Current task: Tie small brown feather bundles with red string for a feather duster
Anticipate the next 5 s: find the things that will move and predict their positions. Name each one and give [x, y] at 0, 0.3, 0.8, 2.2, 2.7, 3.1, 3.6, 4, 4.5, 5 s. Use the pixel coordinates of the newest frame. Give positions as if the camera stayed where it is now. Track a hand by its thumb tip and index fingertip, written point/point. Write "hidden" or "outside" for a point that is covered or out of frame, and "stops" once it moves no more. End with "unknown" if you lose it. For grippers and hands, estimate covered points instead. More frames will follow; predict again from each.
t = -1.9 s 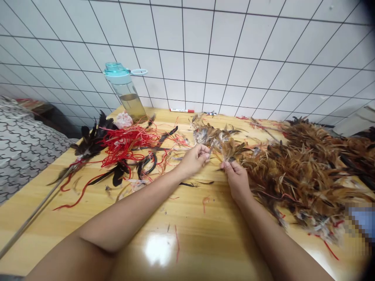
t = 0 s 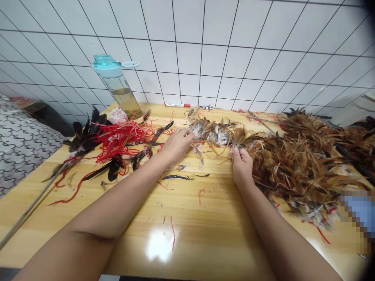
small brown feather bundle: [238, 138] [235, 139] [230, 141] [214, 146] [242, 138] [238, 139] [233, 140] [226, 142] [225, 142] [232, 139]
left hand: [191, 143]/[196, 143] [208, 161]/[199, 159] [198, 159]/[198, 162] [213, 156]/[211, 154] [212, 161]/[216, 160] [220, 156]/[219, 160] [224, 149]/[219, 148] [222, 146]/[217, 148] [217, 146]/[217, 147] [216, 149]/[216, 148]

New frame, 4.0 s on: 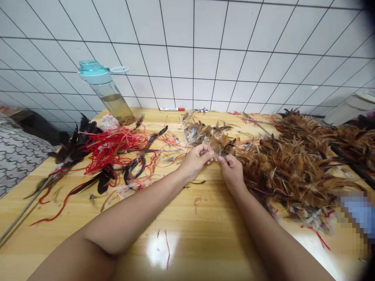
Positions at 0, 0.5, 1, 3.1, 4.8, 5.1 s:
small brown feather bundle: [221, 147] [220, 147] [227, 144] [237, 142] hidden [224, 143]
left hand: [217, 152]/[212, 153] [212, 152]/[212, 152] [211, 154]/[212, 153] [214, 162]/[213, 164] [193, 160]/[195, 164] [201, 172]/[202, 172]
right hand: [219, 157]/[220, 165] [216, 159]/[217, 165] [221, 155]/[221, 157] [231, 150]/[230, 156] unknown

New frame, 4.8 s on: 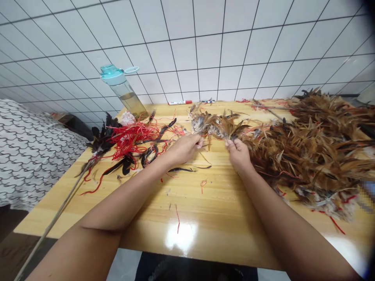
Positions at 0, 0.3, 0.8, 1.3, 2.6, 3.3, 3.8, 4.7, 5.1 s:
small brown feather bundle: hidden [228, 130] [224, 133] [213, 140] [210, 141] [213, 138] [210, 139] [213, 141] [215, 143]
left hand: [199, 146]/[200, 150] [206, 158]/[208, 158] [204, 153]/[206, 157] [207, 154]/[210, 154] [210, 152]/[212, 156] [203, 140]/[205, 137] [212, 149]/[207, 153] [209, 152]/[208, 156] [208, 150]/[209, 155]

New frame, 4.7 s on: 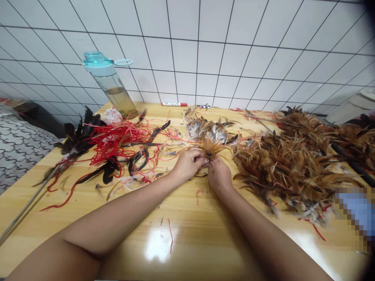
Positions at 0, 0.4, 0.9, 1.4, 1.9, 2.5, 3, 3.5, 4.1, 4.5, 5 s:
small brown feather bundle: [210, 148] [212, 151] [202, 144] [207, 147] [203, 143] [202, 146] [203, 148] [203, 152] [199, 147] stops
left hand: [207, 160]/[204, 164] [206, 158]/[206, 164] [205, 153]/[200, 158] [209, 157]/[206, 162] [204, 153]/[199, 158] [198, 154]/[195, 160] [208, 159]/[206, 159] [212, 165]/[207, 168] [209, 157]/[202, 161] [210, 158]/[204, 161] [209, 159]/[206, 155]

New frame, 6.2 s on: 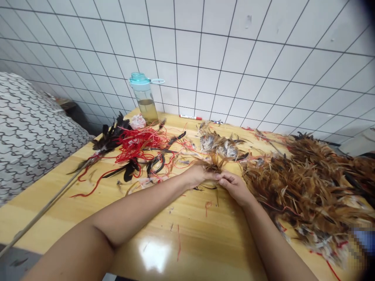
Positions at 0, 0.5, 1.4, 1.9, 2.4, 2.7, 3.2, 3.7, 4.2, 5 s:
small brown feather bundle: [215, 164] [216, 166] [235, 156] [241, 156] [234, 158] [235, 158] [236, 157] [230, 158] [229, 157] [234, 157]
left hand: [223, 178]/[223, 171] [224, 178]/[224, 175] [201, 130]/[197, 133] [206, 132]/[203, 136] [224, 166]/[219, 164] [226, 170]/[222, 170] [227, 171]/[222, 173] [225, 174]/[222, 174] [220, 167]/[216, 169] [169, 154]/[173, 154]
right hand: [218, 179]/[217, 183] [219, 177]/[221, 187] [232, 165]/[233, 171] [238, 164]/[237, 170] [233, 170]/[230, 177] [233, 169]/[232, 176] [233, 169]/[234, 175] [231, 170]/[231, 175] stops

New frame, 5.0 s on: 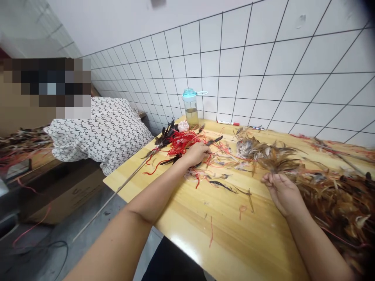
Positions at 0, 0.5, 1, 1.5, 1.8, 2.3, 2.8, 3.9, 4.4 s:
small brown feather bundle: [278, 165] [277, 162] [274, 162] [274, 163] [275, 163] [275, 164] hidden [256, 168] [256, 168]
short piece of red string: hidden hidden hidden hidden [191, 136] [215, 153] [235, 168] [245, 180] [245, 181]
left hand: [206, 155]/[210, 154] [200, 150]/[202, 150] [191, 138]/[198, 134] [192, 146]/[194, 145] [190, 136]/[192, 138] [213, 154]/[215, 152] [232, 172]/[232, 175] [244, 185]/[242, 180] [241, 184]/[239, 184]

